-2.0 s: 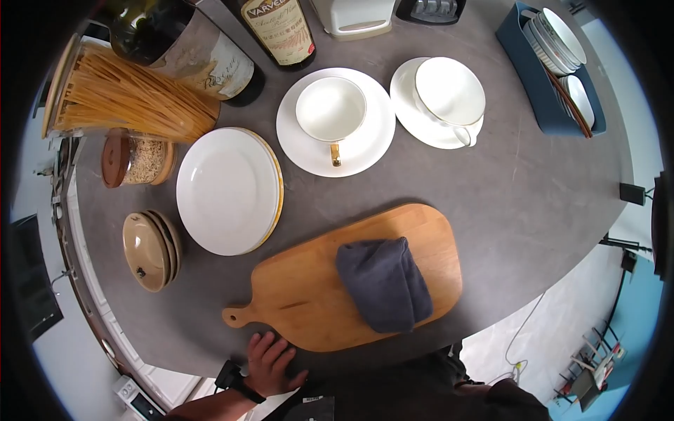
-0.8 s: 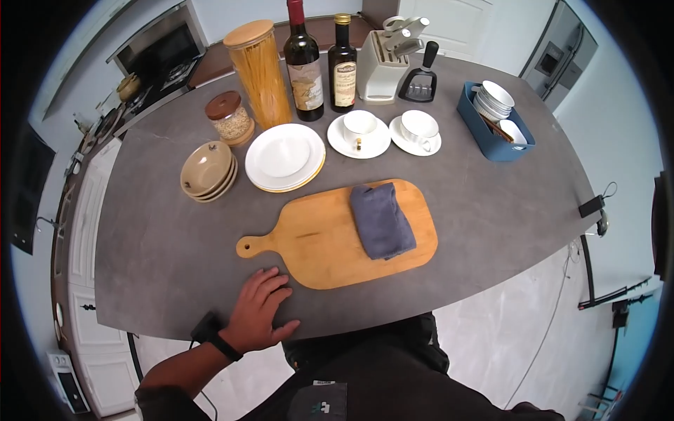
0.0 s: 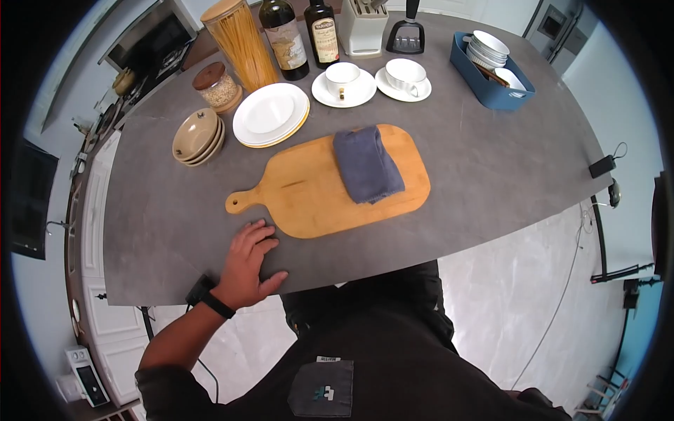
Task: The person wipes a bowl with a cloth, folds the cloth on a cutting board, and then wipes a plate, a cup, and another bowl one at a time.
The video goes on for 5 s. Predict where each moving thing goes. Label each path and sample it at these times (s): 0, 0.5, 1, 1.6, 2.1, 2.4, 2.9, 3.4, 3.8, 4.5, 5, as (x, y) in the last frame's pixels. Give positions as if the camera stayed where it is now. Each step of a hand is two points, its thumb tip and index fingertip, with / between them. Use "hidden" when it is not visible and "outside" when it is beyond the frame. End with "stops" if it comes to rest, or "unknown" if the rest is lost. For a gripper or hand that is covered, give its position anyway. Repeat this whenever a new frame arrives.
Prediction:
blue-gray cloth: (368, 164) (368, 164) (368, 164) (368, 164) (369, 166) (371, 170) (362, 173) (362, 172) (333, 177) (377, 181) (436, 168)
white fluted teacup: (405, 75) (405, 75) (405, 75) (405, 75) (405, 75) (405, 75) (405, 75) (405, 74) (389, 136) (379, 137) (378, 154)
left hand: (283, 274)/(276, 244) (280, 272)/(274, 245) (282, 267)/(272, 242) (299, 182)/(284, 166) (351, 160)/(330, 137) (361, 162)/(343, 140) (346, 164)/(324, 153) (346, 165)/(323, 153) (310, 164)/(305, 157) (360, 178)/(359, 154) (368, 176)/(354, 142)
right hand: (445, 388)/(444, 382) (451, 388)/(448, 384) (462, 303)/(460, 300) (408, 125)/(408, 120) (394, 123)/(394, 123) (394, 120)/(396, 118) (416, 94)/(428, 92) (417, 93)/(418, 101) (411, 159)/(414, 159) (398, 202)/(419, 146) (449, 164)/(457, 156)

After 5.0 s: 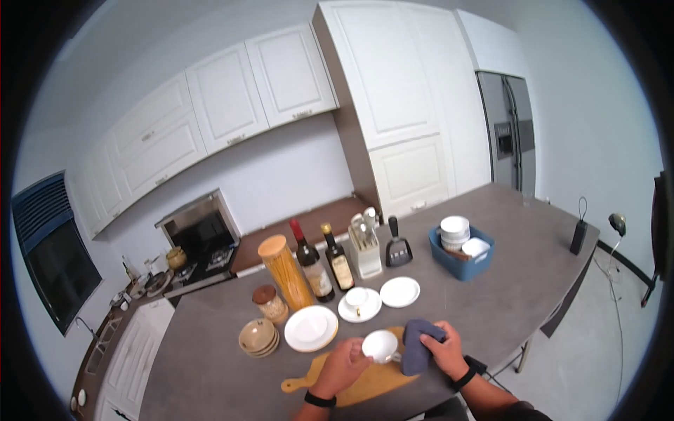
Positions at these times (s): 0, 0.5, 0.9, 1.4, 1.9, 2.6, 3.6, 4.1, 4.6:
blue-gray cloth: (418, 344) (418, 331) (388, 334) (386, 338) stops
left hand: (372, 359)/(363, 342) (386, 364)/(374, 354) (392, 362)/(375, 354) (393, 360)/(370, 329) (393, 360)/(368, 329) (392, 363)/(366, 332) (393, 361)/(364, 336) (371, 342)/(367, 342) (366, 352)/(360, 347)
right hand: (420, 339)/(426, 333) (422, 326)/(428, 317) (396, 345)/(391, 331) (396, 347)/(387, 334) stops

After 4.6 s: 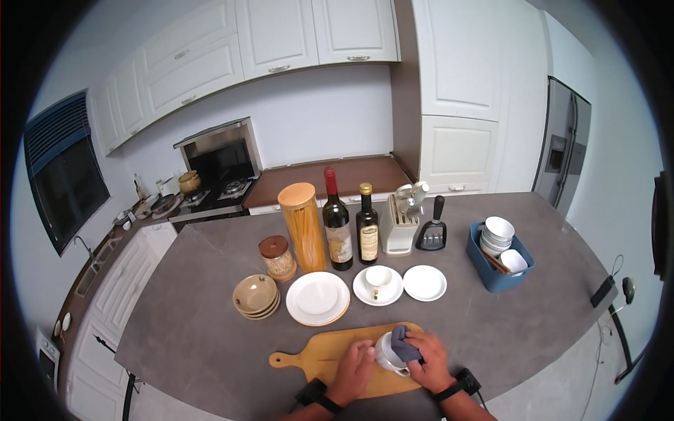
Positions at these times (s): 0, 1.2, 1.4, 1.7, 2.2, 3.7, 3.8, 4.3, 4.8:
blue-gray cloth: (404, 344) (401, 343) (396, 345) (394, 350) (408, 344) (389, 348) (392, 349) (390, 348) (400, 331)
white fluted teacup: (391, 354) (385, 351) (382, 351) (381, 356) (379, 351) (376, 340) stops
left hand: (379, 355)/(372, 344) (405, 368)/(377, 333) (401, 367)/(372, 332) (397, 371)/(373, 340) (370, 338)/(379, 339) (385, 364)/(381, 319) (385, 364)/(382, 320) (388, 365)/(384, 322) (385, 360)/(375, 315)
right hand: (412, 359)/(409, 342) (408, 354)/(406, 340) (403, 355)/(401, 342) (399, 359)/(399, 348) (411, 332)/(406, 328) (395, 353)/(387, 347) (393, 350)/(385, 344) (389, 349)/(385, 344) (414, 322)/(409, 318)

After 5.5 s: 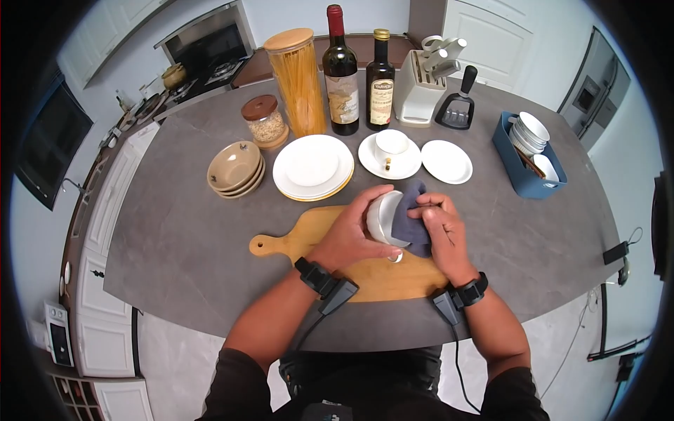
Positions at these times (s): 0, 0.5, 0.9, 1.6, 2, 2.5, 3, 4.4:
white fluted teacup: (384, 219) (391, 228) (394, 231) (397, 238) (398, 236) (399, 234) (394, 233) (386, 221)
left hand: (398, 255)/(389, 187) (399, 266)/(397, 191) (341, 193)/(399, 186) (317, 179)/(391, 180) (315, 178)/(391, 178) (409, 267)/(408, 200) (407, 263)/(404, 207) (376, 214)/(395, 200)

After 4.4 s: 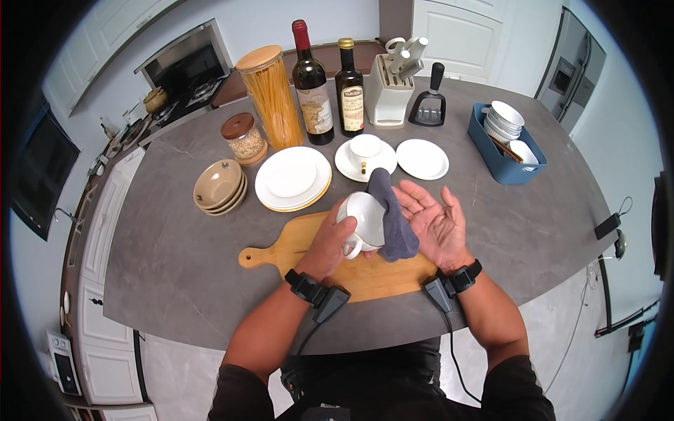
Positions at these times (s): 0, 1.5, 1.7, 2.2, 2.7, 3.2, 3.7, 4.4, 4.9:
white fluted teacup: (362, 221) (382, 235) (381, 235) (379, 233) (369, 220) (369, 220) (366, 218) (370, 220) (370, 222)
left hand: (350, 215)/(370, 200) (342, 209)/(381, 205) (382, 250)/(383, 206) (390, 266)/(381, 205) (373, 237)/(369, 204) (379, 242)/(366, 198) (382, 245)/(364, 194) (385, 251)/(367, 192) (383, 251)/(368, 193)
right hand: (449, 185)/(398, 182) (388, 223)/(388, 207) (388, 223)/(388, 207) (389, 222)/(391, 208) (392, 213)/(395, 203) (391, 216)/(394, 206) (391, 217)/(393, 208) (392, 216)/(395, 206) (392, 215)/(395, 203)

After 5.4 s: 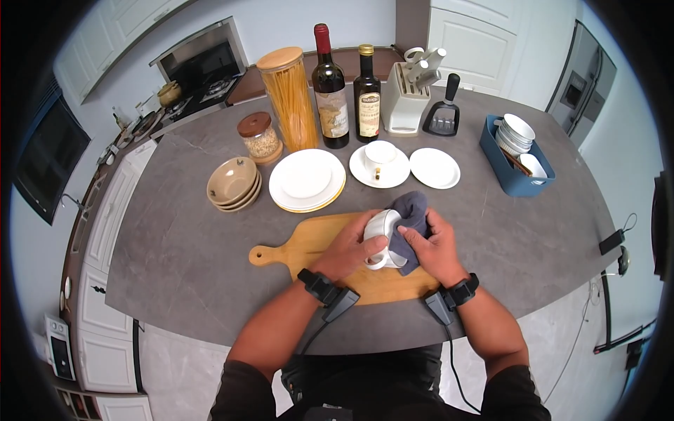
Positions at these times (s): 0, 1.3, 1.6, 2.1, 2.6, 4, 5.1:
blue-gray cloth: (409, 224) (408, 227) (408, 224) (415, 221) (410, 228) (411, 226) (405, 246)
white fluted teacup: (382, 236) (388, 254) (391, 253) (390, 234) (384, 237) (387, 229) (379, 220)
left hand: (386, 239)/(390, 215) (381, 220)/(389, 238) (381, 222)/(390, 223) (405, 270)/(387, 205) (389, 244)/(387, 217) (386, 236)/(386, 207) (355, 205)/(375, 214)

